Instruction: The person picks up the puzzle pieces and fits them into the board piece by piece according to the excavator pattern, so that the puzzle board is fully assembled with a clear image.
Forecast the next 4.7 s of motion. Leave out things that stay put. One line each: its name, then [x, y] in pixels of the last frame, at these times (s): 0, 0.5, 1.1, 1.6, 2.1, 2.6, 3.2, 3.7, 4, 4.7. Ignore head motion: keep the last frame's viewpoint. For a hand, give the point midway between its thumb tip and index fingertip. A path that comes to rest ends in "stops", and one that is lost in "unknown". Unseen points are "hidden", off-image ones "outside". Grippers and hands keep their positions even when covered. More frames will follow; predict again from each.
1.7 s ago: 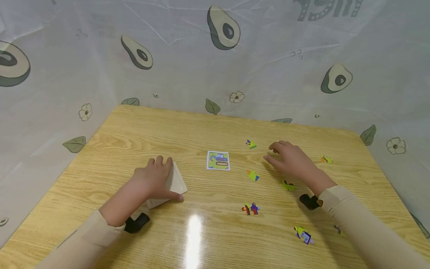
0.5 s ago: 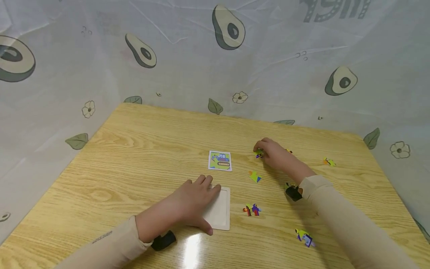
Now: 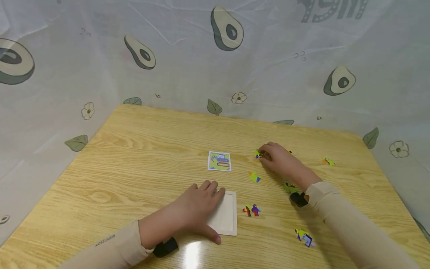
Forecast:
green corner puzzle piece with excavator arm joint: [259, 155] [257, 156] [237, 169] [213, 200] [208, 198] stops
left hand: [226, 213] [206, 214] stops
right hand: [262, 156] [262, 157] [244, 170] [220, 198] [214, 200] [213, 200] [212, 202] [225, 199] [248, 193] [296, 219]

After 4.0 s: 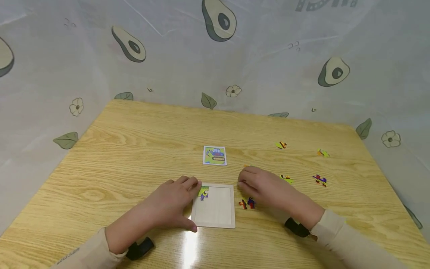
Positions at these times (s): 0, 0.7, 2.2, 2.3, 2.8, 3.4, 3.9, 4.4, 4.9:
green and purple puzzle piece with cab window: [300, 228] [300, 228] [273, 203] [265, 199] [224, 193] [213, 193] stops
right hand: [244, 186] [292, 210] [277, 205] [269, 201] [231, 195] [219, 195] [219, 195] [218, 196] [223, 196]

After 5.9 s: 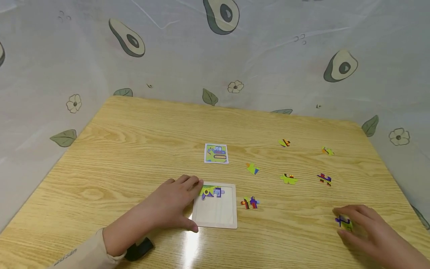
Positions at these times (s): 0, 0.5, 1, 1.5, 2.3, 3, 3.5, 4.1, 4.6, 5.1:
green corner puzzle piece with purple cab edge: [344, 222] [345, 220] [343, 216] [337, 214] [248, 191] [226, 192] stops
right hand: [338, 222] [352, 221] [347, 218] [341, 215] [253, 191] [232, 192] [231, 193] [230, 196] [231, 195] [244, 198]

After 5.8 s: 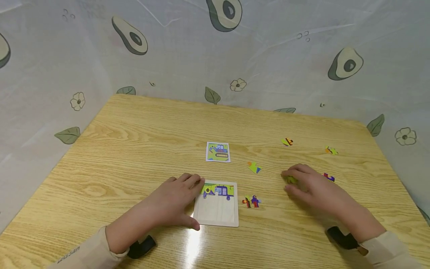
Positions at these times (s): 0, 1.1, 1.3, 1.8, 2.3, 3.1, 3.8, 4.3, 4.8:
green and orange puzzle piece with excavator bucket: [332, 151] [332, 151] [331, 151] [330, 151] [328, 152] [273, 158] [226, 194] [204, 200] [203, 200]
right hand: [286, 182] [339, 154] [340, 153] [336, 153] [333, 154] [278, 162] [233, 195] [212, 203] [214, 203]

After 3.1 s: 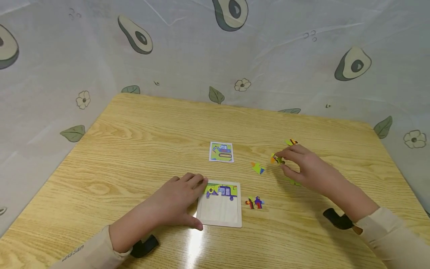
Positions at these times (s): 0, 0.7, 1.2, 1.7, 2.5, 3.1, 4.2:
green and orange puzzle piece with excavator bucket: [277, 159] [230, 195] [208, 201] [206, 201] [206, 201] [206, 201] [209, 200]
right hand: [283, 163] [236, 196] [215, 204] [217, 203] [217, 203] [217, 204] [229, 207]

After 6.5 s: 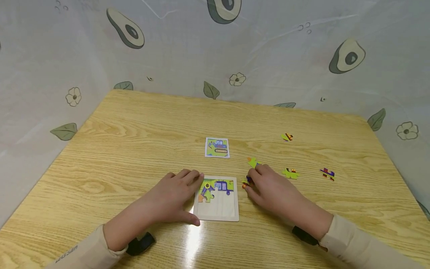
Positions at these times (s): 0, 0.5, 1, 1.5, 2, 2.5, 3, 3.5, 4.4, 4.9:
purple and red puzzle piece with excavator body: [247, 183] [250, 184] [236, 187] [218, 197] stops
right hand: [253, 185] [255, 184] [242, 188] [224, 197] [224, 199] [223, 199] [226, 198] [295, 172] [335, 174] [330, 175]

